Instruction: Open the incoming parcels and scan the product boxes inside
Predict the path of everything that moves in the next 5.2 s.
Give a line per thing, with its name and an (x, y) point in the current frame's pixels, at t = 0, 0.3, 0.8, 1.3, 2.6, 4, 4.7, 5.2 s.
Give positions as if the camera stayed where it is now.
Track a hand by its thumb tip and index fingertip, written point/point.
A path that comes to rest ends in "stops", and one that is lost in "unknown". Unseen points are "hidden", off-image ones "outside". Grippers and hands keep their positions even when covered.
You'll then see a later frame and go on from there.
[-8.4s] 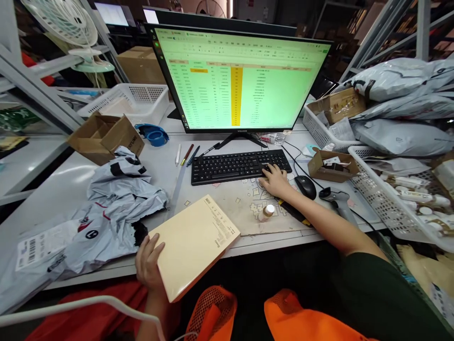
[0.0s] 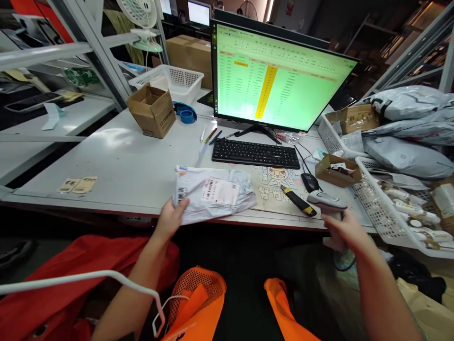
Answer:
gray mailer with shipping label: (214, 194) (174, 175) (198, 198) (212, 198) (222, 183) (216, 203) (218, 209) (197, 227)
small beige product box: hidden hidden hidden hidden hidden (216, 223) (197, 226) (209, 229)
gray barcode scanner: (328, 203) (339, 201) (342, 206) stops
black and yellow utility knife: (299, 201) (299, 201) (299, 201) (293, 197) (288, 185) (295, 192) stops
left hand: (189, 196)/(186, 196) (166, 196)/(155, 197) (174, 209)/(172, 200) (195, 231)/(201, 219) (198, 187)/(194, 185) (212, 233)/(202, 231) (199, 228)/(194, 224) (170, 251)/(169, 248)
right hand: (318, 215)/(321, 211) (335, 200)/(342, 202) (276, 162)/(278, 157) (295, 203)/(298, 195) (292, 187)/(294, 181) (221, 225)/(229, 222) (198, 232)/(198, 217) (224, 222)/(223, 217)

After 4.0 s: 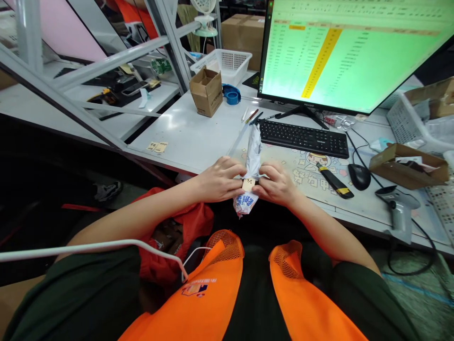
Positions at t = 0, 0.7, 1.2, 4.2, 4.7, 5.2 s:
gray mailer with shipping label: (250, 169) (252, 174) (233, 186) hidden hidden hidden
small beige product box: (248, 185) (233, 184) (242, 190) (247, 154) (245, 154) (235, 152)
gray barcode scanner: (400, 208) (400, 208) (400, 208) (400, 208) (400, 208) (404, 217)
left hand: (244, 192)/(236, 190) (235, 184)/(231, 182) (212, 199)/(210, 199) (243, 151)/(247, 149) (238, 166)/(227, 158) (228, 155)/(230, 156)
right hand: (253, 187)/(260, 188) (233, 189)/(234, 178) (255, 186)/(255, 181) unknown

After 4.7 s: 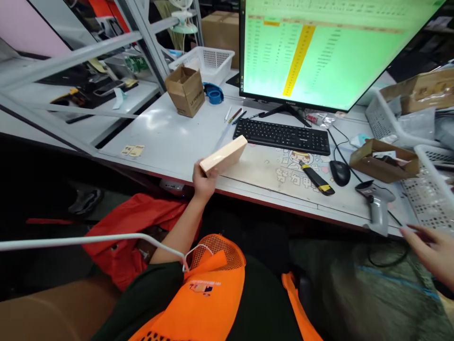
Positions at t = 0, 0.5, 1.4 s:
small beige product box: (224, 155) (214, 153) (217, 162)
gray barcode scanner: (377, 203) (380, 212) (369, 197)
left hand: (216, 169)/(206, 160) (206, 157)/(210, 158) (209, 165)/(206, 161)

